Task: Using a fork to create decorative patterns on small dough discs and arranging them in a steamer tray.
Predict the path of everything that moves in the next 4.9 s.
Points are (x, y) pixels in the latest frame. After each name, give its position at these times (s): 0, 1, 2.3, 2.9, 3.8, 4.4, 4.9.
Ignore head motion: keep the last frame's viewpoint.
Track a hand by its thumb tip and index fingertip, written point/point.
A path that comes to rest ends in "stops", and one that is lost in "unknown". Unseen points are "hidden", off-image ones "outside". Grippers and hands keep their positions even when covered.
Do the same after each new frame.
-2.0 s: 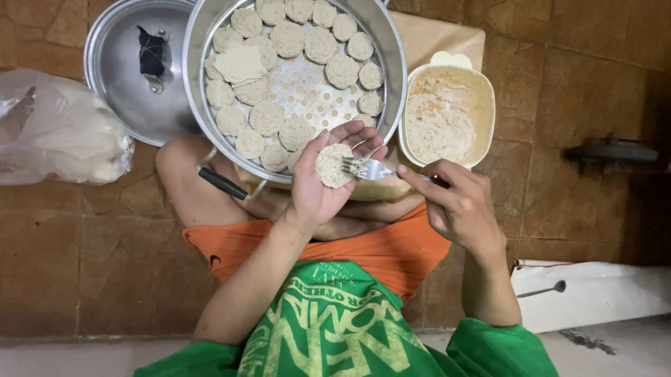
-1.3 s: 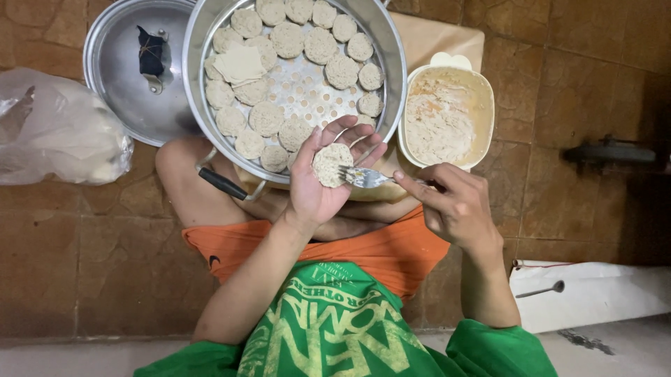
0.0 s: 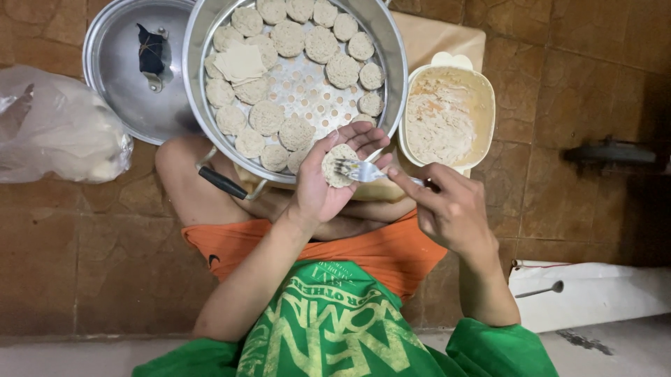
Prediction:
left hand: (337, 135)/(368, 124) (329, 133)/(360, 122) (340, 137)/(377, 126) (341, 135)/(372, 130) (336, 135)/(369, 131) (324, 136)/(346, 115) (332, 135)/(351, 119)
right hand: (428, 186)/(394, 177) (432, 186)/(399, 178) (438, 180)/(404, 170) (425, 189)/(389, 181) (431, 188)/(394, 176) (436, 188)/(404, 179) (419, 197)/(386, 185)

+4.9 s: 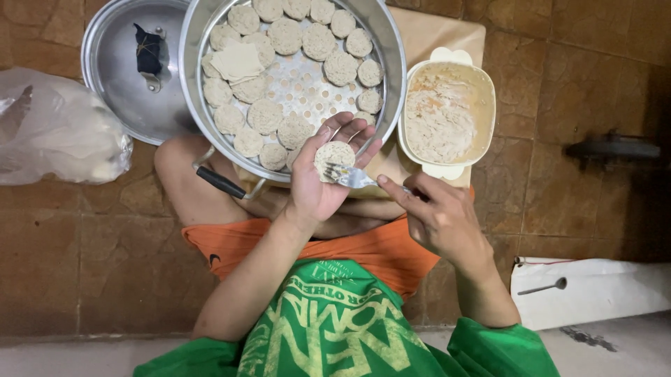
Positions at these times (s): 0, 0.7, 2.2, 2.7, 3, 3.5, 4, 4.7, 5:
metal fork: (374, 182) (383, 176) (384, 170) (386, 171) (372, 172) (385, 166) (389, 169) (391, 172) (386, 180)
left hand: (327, 132)/(347, 116) (325, 134)/(359, 120) (313, 134)/(346, 113) (320, 128)/(348, 119) (314, 127)/(346, 117) stops
right hand: (417, 193)/(382, 183) (431, 190)/(398, 181) (430, 182)/(394, 172) (434, 186)/(398, 173) (416, 186)/(383, 176) (425, 181)/(397, 174) (434, 184)/(397, 173) (434, 186)/(400, 175) (430, 190)/(395, 180)

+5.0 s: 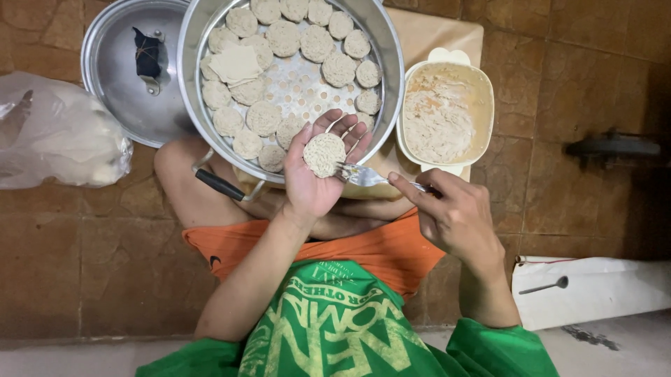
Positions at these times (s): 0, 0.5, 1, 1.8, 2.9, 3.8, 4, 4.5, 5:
metal fork: (385, 181) (385, 183) (424, 161) (450, 117) (439, 136) (434, 129) stops
round dough disc: (324, 155) (323, 154) (335, 145) (358, 132) stops
left hand: (310, 126)/(336, 112) (299, 123)/(335, 108) (327, 118)/(348, 102) (351, 106)/(374, 98) (354, 110)/(378, 104) (356, 108)/(382, 104) (358, 109)/(384, 104) (356, 108)/(383, 103) (354, 106)/(380, 98)
right hand: (429, 191)/(393, 181) (428, 190)/(394, 183) (458, 179)/(433, 164) (469, 133)/(470, 131) (460, 146)/(460, 150) (443, 136)/(440, 145) (444, 138)/(437, 146) (445, 138)/(433, 138) (450, 141)/(437, 134)

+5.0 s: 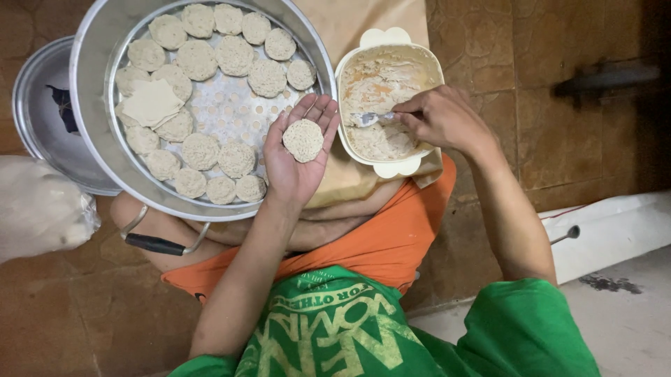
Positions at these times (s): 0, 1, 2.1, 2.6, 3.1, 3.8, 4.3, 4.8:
metal fork: (389, 115) (346, 145) (344, 146) (352, 141) (350, 159) (347, 156) (355, 153) (356, 149)
round dough disc: (303, 140) (310, 145) (309, 146) (305, 145) (311, 151) (313, 150) (309, 149) (306, 149)
left hand: (285, 113)/(312, 97) (294, 115)/(324, 98) (287, 112)/(320, 99) (281, 112)/(318, 100) (292, 124)/(328, 110) (295, 122)/(328, 108) (287, 120)/(324, 107) (284, 118)/(321, 105)
right hand: (406, 122)/(393, 116) (383, 149)/(353, 145) (383, 159)/(353, 148) (389, 152)/(360, 144) (389, 166)/(355, 159) (392, 163)/(355, 158) (402, 162)/(364, 156) (408, 157)/(368, 154)

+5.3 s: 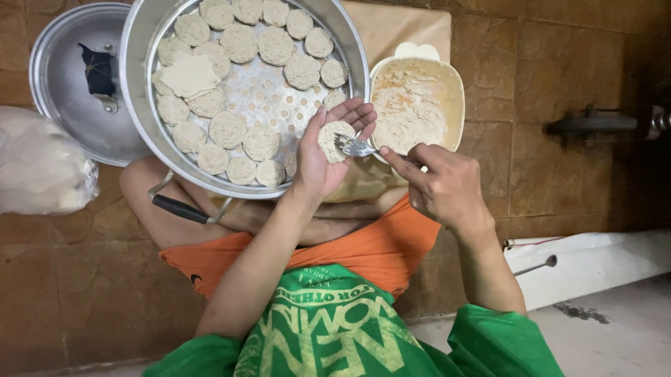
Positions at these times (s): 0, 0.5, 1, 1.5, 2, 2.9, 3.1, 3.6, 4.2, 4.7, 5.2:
metal fork: (379, 152) (376, 154) (393, 144) (384, 148) (378, 144) (391, 146) (383, 146) (388, 145) (394, 144) (382, 145) (387, 148)
right hand: (421, 165)/(383, 155) (419, 166)/(383, 158) (437, 158)/(402, 150) (427, 157)/(394, 152) (419, 156)/(383, 148) (435, 155)/(398, 148) (426, 156)/(390, 151) (435, 154)/(397, 148) (437, 157)/(402, 149) (425, 158)/(390, 152) (429, 162)/(393, 154)

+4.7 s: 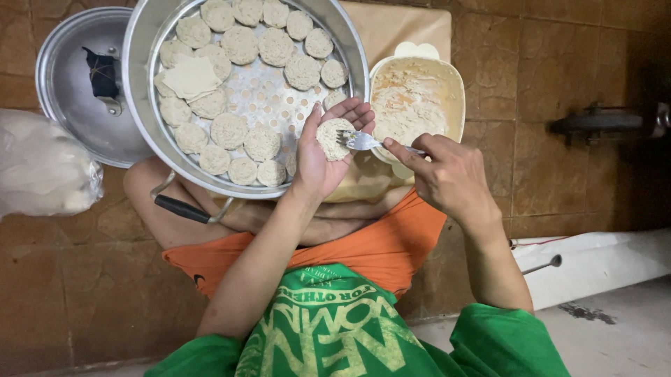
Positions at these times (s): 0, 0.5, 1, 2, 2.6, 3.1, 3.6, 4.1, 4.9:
metal fork: (381, 145) (386, 148) (388, 149) (374, 149) (367, 152) (365, 152) (365, 149) (375, 154) (383, 154)
left hand: (318, 105)/(357, 100) (317, 105)/(356, 101) (315, 105)/(356, 101) (317, 108)/(356, 101) (315, 108)/(354, 100) (314, 108)/(353, 100) (306, 108)/(348, 100) (325, 118)/(351, 94) (321, 115)/(345, 95)
right hand: (424, 157)/(389, 151) (428, 161)/(392, 153) (433, 160)/(398, 152) (418, 158)/(382, 151) (406, 158)/(375, 154) (404, 160)/(373, 152) (402, 158)/(377, 153) (415, 163)/(381, 155) (423, 164)/(393, 157)

